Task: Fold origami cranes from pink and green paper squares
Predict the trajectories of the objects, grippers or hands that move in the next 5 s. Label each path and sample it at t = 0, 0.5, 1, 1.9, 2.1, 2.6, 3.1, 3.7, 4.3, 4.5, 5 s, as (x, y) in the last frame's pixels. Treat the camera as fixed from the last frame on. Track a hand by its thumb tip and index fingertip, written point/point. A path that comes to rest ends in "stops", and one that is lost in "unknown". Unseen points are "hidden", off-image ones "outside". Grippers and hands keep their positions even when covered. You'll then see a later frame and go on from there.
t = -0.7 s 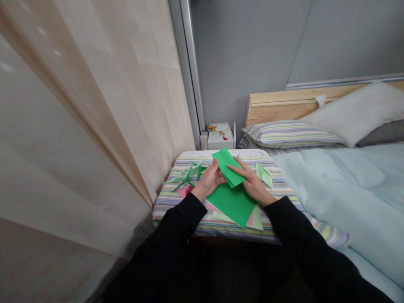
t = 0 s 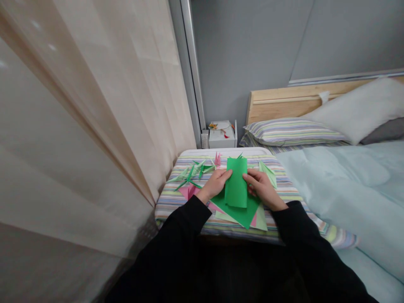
green paper square: (236, 182) (238, 187) (237, 187) (239, 188) (239, 189) (239, 187) (239, 178) (237, 173) (236, 172) (235, 176) (234, 192)
left hand: (235, 170)/(233, 182) (234, 170)/(226, 179) (234, 171)/(229, 171) (235, 171)/(234, 166) (234, 171)/(234, 165) (234, 171)/(233, 165) (238, 175)/(229, 181) (239, 175)/(234, 179) stops
right hand: (241, 175)/(243, 182) (239, 179)/(240, 184) (243, 175)/(247, 185) (246, 171)/(250, 185) (246, 172)/(249, 185) (243, 174)/(247, 185) (241, 175)/(247, 182) (238, 178)/(246, 184) stops

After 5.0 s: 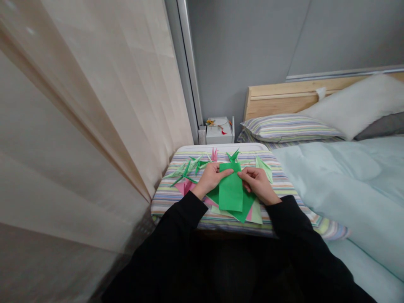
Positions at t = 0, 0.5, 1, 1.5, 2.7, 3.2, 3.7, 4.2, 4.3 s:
green paper square: (230, 187) (230, 187) (231, 187) (231, 187) (232, 191) (230, 180) (215, 164) (243, 167) (241, 168)
left hand: (236, 171)/(230, 175) (234, 170)/(232, 165) (235, 171)/(232, 161) (234, 171)/(232, 164) (243, 169)/(239, 170) (230, 154)/(227, 156) (211, 148)/(210, 151) (231, 156)/(232, 160) (226, 153)/(231, 156)
right hand: (237, 172)/(243, 181) (241, 168)/(245, 180) (240, 169)/(242, 177) (239, 169)/(240, 174) (238, 171)/(241, 177) (236, 172)/(241, 180) (239, 172)/(237, 169) (245, 164)/(244, 170) (243, 165)/(245, 171)

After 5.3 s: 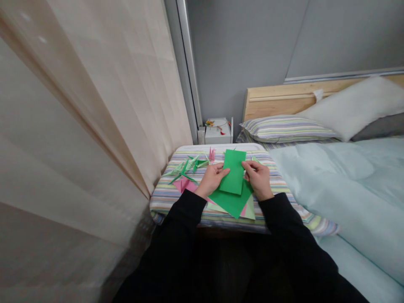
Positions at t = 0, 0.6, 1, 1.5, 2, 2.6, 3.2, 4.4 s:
green paper square: (233, 172) (238, 183) (235, 184) (232, 184) (234, 180) (234, 180) (235, 185) (227, 174)
left hand: (234, 171)/(233, 171) (230, 170)/(231, 158) (231, 169)/(228, 163) (229, 166)/(232, 161) (233, 169)/(232, 161) (229, 166)/(231, 174) (228, 168)/(227, 178) (225, 161)/(228, 156)
right hand: (241, 162)/(242, 168) (231, 176)/(236, 186) (237, 167)/(236, 167) (234, 170)/(238, 174) (238, 166)/(243, 172) (238, 165)/(243, 173) (241, 163)/(243, 170) (232, 170)/(234, 178)

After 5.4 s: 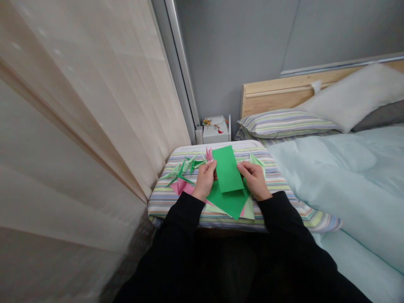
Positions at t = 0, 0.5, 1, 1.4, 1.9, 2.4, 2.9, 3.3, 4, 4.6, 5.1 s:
green paper square: (228, 169) (226, 176) (228, 171) (228, 170) (227, 172) (232, 169) (233, 164) (231, 164) (229, 161) (235, 169) (226, 170)
left hand: (218, 160)/(217, 170) (227, 165)/(228, 174) (227, 163)/(225, 172) (225, 163)/(223, 172) (224, 163)/(223, 167) (233, 173)/(232, 163) (238, 183)/(240, 169) (226, 169)/(227, 159) (216, 160)/(218, 157) (223, 164)/(227, 158) (218, 160)/(225, 159)
right hand: (236, 165)/(240, 177) (226, 180)/(231, 184) (227, 179)/(230, 182) (229, 174)/(232, 181) (230, 170)/(234, 176) (233, 163)/(237, 172) (230, 167)/(233, 174) (239, 164)/(241, 167) (241, 166)/(242, 166) (240, 169)/(241, 164) (237, 174)/(235, 158)

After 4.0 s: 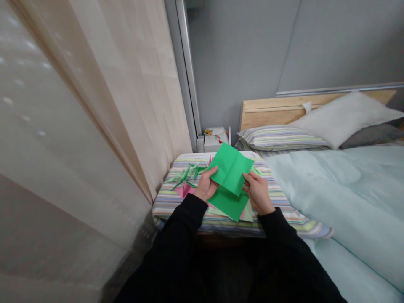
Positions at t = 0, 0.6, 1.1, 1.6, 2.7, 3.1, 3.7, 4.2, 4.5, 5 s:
green paper square: (230, 168) (235, 176) (228, 177) (220, 178) (234, 186) (241, 185) (238, 187) (235, 193) stops
left hand: (219, 167)/(221, 164) (225, 170)/(229, 166) (220, 168)/(226, 167) (211, 160)/(224, 162) (232, 176)/(231, 175) (231, 196)/(241, 180) (237, 179)/(238, 176) (233, 176)/(233, 172) stops
right hand: (241, 173)/(242, 173) (240, 176)/(241, 172) (237, 181)/(236, 166) (234, 195)/(216, 179) (234, 183)/(235, 184) (242, 181)/(241, 179) (238, 184)/(238, 182) (237, 184)/(237, 187) (237, 185)/(245, 192) (236, 187)/(248, 194)

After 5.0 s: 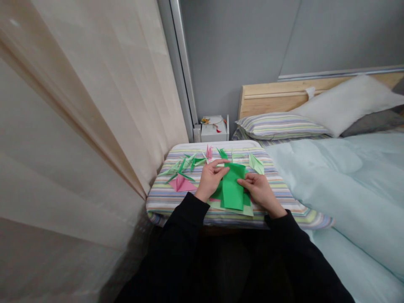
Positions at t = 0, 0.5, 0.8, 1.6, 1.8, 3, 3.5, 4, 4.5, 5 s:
green paper square: (234, 186) (231, 185) (231, 186) (234, 185) (234, 184) (239, 191) (239, 192) (240, 193) (241, 197) (242, 200)
left hand: (232, 168)/(231, 164) (230, 168)/(226, 168) (231, 170)/(226, 174) (231, 170)/(224, 171) (231, 170)/(224, 170) (237, 174)/(229, 175) (237, 175)/(232, 174) (241, 172)/(229, 177) (241, 175)/(231, 180) (234, 168)/(233, 172)
right hand: (235, 180)/(248, 187) (232, 181)/(246, 186) (232, 183)/(244, 188) (234, 180)/(241, 180) (234, 180)/(241, 181) (241, 175)/(249, 185) (241, 171)/(244, 183) (244, 169)/(245, 180) (244, 172)/(246, 183) (234, 183)/(244, 191)

